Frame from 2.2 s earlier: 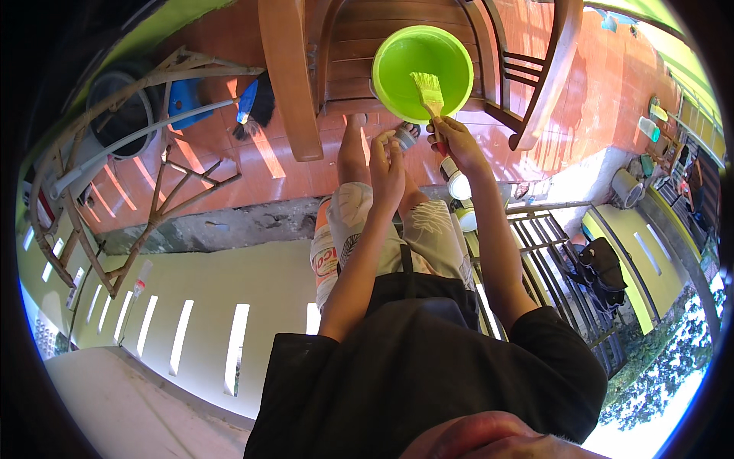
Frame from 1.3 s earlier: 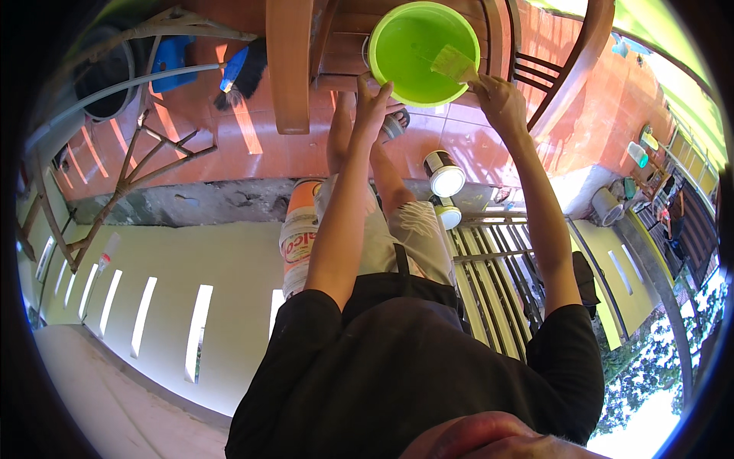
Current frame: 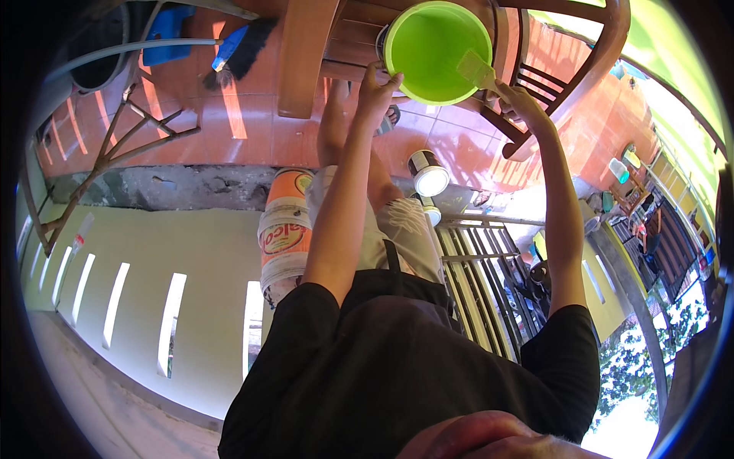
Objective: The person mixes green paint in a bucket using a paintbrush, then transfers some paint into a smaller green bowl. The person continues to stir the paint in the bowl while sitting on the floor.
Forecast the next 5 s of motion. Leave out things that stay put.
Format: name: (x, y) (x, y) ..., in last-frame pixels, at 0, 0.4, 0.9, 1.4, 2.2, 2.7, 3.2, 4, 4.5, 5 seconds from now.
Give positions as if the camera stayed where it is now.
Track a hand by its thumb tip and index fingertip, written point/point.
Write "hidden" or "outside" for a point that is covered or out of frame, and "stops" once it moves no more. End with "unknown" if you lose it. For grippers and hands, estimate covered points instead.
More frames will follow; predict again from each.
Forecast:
paintbrush with red-tipped handle: (489, 80) (503, 92) (506, 94) (490, 70) (419, 55) (411, 43) (418, 65) (420, 77) stops
left hand: (403, 74)/(393, 66) (403, 73)/(394, 67) (403, 74)/(394, 64) (405, 75)/(396, 67) (403, 76)/(394, 70) (403, 76)/(395, 71) (403, 74)/(394, 72) (416, 101)/(425, 108) (480, 161)/(473, 172) (460, 125)/(490, 121)
right hand: (497, 81)/(493, 101) (513, 92)/(511, 114) (517, 94)/(513, 115) (497, 72)/(497, 88) (421, 60)/(425, 61) (411, 46)/(410, 44) (418, 64)/(426, 69) (449, 76)/(448, 80) (524, 144)/(493, 123) (432, 246)/(461, 180)

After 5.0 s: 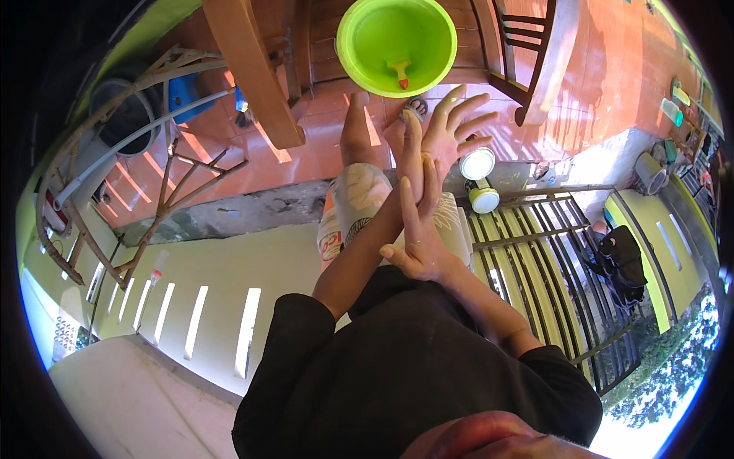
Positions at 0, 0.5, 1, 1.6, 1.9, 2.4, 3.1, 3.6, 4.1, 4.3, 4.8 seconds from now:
left hand: (397, 118)/(452, 96) (399, 143)/(425, 144) (318, 93)/(330, 91) (322, 91)/(335, 92) (320, 91)/(333, 91) (301, 62)/(323, 61) (261, 208)/(281, 214) (264, 230)/(279, 222) (298, 193)/(308, 187) (262, 132)/(263, 127) (236, 72)/(238, 67)
right hand: (393, 246)/(415, 173) (421, 234)/(399, 178) (370, 102)/(371, 80) (384, 102)/(375, 85) (380, 103)/(371, 85) (461, 20)/outside outside unknown

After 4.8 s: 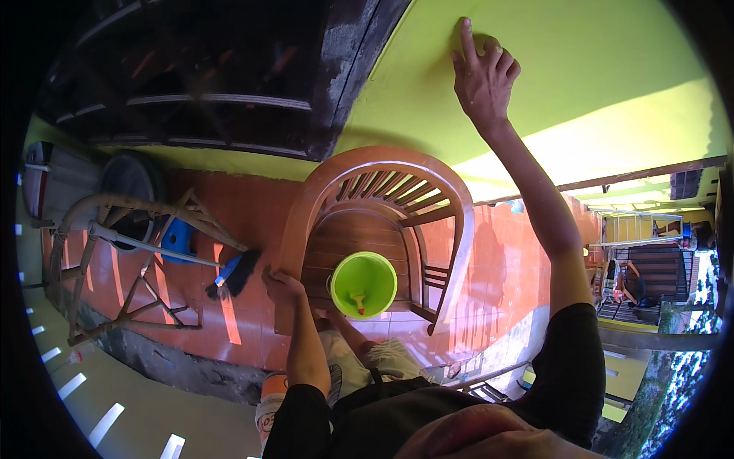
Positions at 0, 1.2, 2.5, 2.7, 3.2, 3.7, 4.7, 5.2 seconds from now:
paintbrush with red-tipped handle: (359, 302) (359, 302) (359, 302) (359, 302) (356, 295) (363, 282) (362, 283) (353, 286)
left hand: (272, 272)/(269, 267) (275, 273)/(274, 269) (272, 275)/(273, 268) (270, 275)/(272, 268) (292, 302)/(293, 295) (322, 283)/(320, 278) stops
right hand: (455, 56)/(462, 26) (435, 100)/(435, 72) (378, 286)/(382, 285) (363, 298)/(368, 298) (359, 295)/(365, 293) (362, 291)/(363, 295) (370, 292)/(373, 289) (356, 285)/(361, 291)

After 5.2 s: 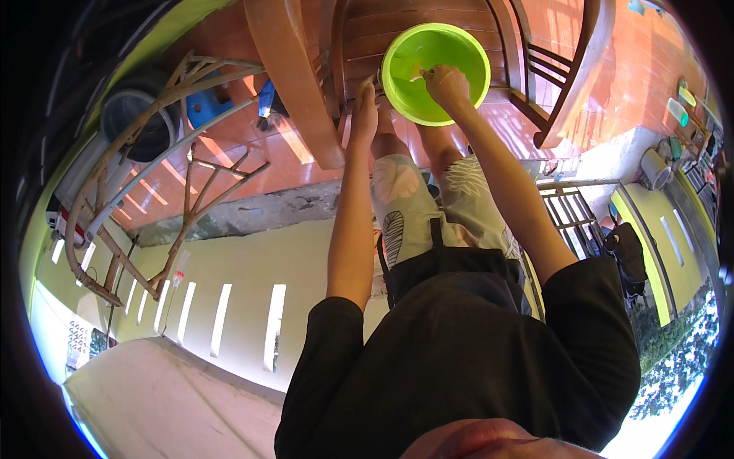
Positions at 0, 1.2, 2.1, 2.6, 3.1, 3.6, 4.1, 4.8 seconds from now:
blue bucket with green paint inside: (435, 75) (433, 75) (469, 92) (582, 202) (630, 250) (626, 275) (610, 263) (599, 244)
paintbrush with red-tipped handle: (421, 73) (444, 63) (472, 61) (646, 211) (627, 261) (661, 255) (595, 266) (583, 228)
left hand: (369, 84)/(372, 76) (392, 70)/(388, 64) (415, 110)/(416, 83) (473, 210)/(486, 147) (532, 247)/(556, 186) (540, 268)/(562, 228) (523, 259)/(539, 216) (517, 248)/(522, 187)
right hand: (425, 73)/(435, 79) (437, 70)/(441, 72) (465, 74)/(468, 73) (603, 189)/(610, 174) (602, 227)/(605, 208) (616, 225)/(636, 201) (575, 241)/(574, 217) (569, 209)/(565, 187)

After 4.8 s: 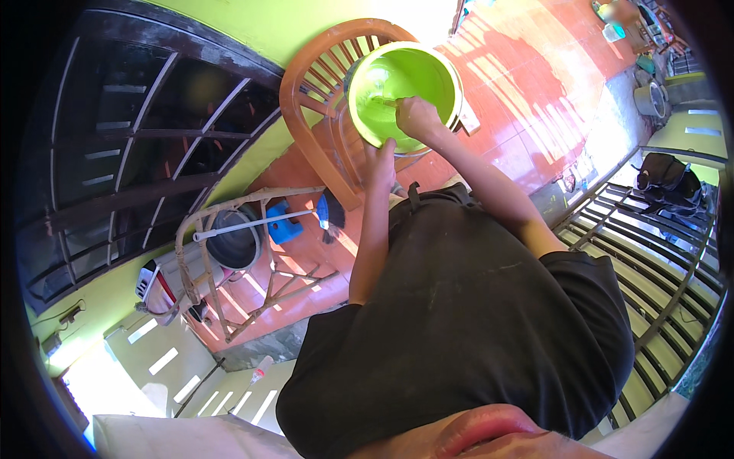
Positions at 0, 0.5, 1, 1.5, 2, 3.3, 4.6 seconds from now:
blue bucket with green paint inside: (404, 99) (404, 96) (401, 100) (396, 100) (395, 105) (416, 109) (434, 117)
paintbrush with red-tipped handle: (390, 102) (391, 103) (404, 82) (396, 108) (401, 87) (449, 102) (436, 110)
left hand: (393, 140)/(372, 118) (393, 140)/(372, 117) (394, 140)/(371, 117) (391, 144)/(360, 119) (391, 145)/(359, 122) (413, 143)/(376, 122) (423, 158)/(396, 131)
right hand: (401, 109)/(402, 108) (398, 110)/(403, 112) (409, 88)/(414, 91) (397, 103)/(404, 114) (424, 102)/(421, 92) (461, 99)/(465, 102) (438, 114)/(443, 119)

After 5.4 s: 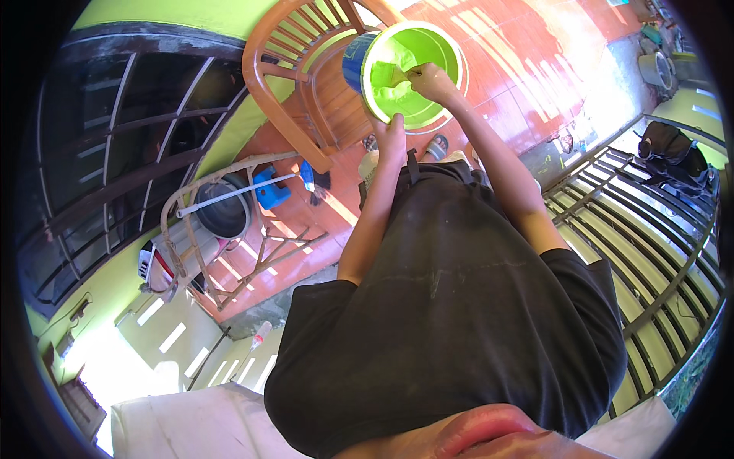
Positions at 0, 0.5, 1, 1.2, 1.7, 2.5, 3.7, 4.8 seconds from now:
blue bucket with green paint inside: (407, 76) (416, 73) (412, 62) (408, 54) (444, 43) (469, 81) (512, 106) (616, 114)
paintbrush with red-tipped handle: (399, 76) (417, 57) (399, 67) (403, 59) (475, 42) (490, 94) (494, 114) (609, 92)
left hand: (400, 119)/(370, 94) (405, 115)/(382, 92) (399, 102)/(374, 76) (395, 94)/(369, 67) (424, 78)/(401, 49) (435, 97)/(434, 76) (487, 119)/(485, 114) (608, 97)/(609, 95)
right hand: (407, 71)/(411, 78) (423, 65)/(427, 70) (402, 65)/(409, 77) (414, 58)/(417, 66) (498, 57)/(499, 58) (494, 115)/(499, 105) (487, 136)/(493, 138) (550, 183)/(542, 182)

